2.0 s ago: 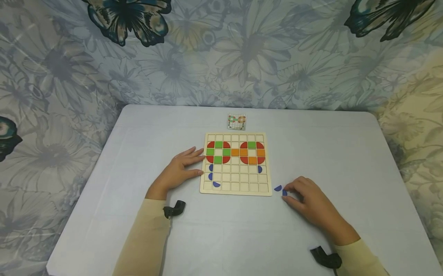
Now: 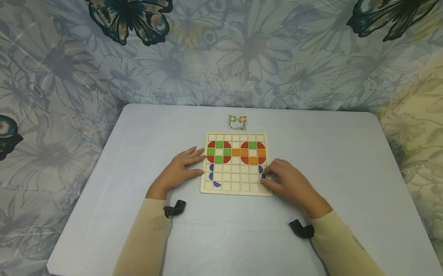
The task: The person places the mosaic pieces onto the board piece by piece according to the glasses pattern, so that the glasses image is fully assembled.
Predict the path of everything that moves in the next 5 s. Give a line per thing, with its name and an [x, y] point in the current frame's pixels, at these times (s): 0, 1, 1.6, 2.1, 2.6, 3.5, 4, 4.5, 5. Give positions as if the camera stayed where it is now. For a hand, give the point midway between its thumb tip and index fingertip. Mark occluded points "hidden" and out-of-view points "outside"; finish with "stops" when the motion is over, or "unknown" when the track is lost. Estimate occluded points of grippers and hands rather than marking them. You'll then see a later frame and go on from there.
right hand: [269, 180] [271, 180] [273, 171] [289, 166] [288, 185] [285, 191] stops

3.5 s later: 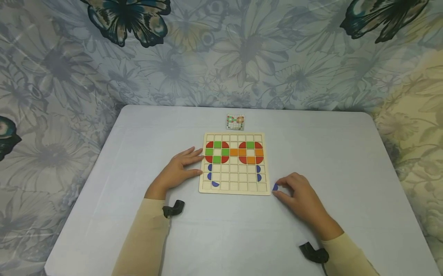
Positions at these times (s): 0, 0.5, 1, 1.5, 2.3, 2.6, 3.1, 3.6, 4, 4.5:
blue semicircle mosaic piece: [276, 187] [276, 188] [276, 188] [277, 187] [257, 187] [252, 186] stops
right hand: [283, 190] [282, 190] [283, 190] [283, 190] [262, 190] [257, 189] [257, 190] [259, 188] stops

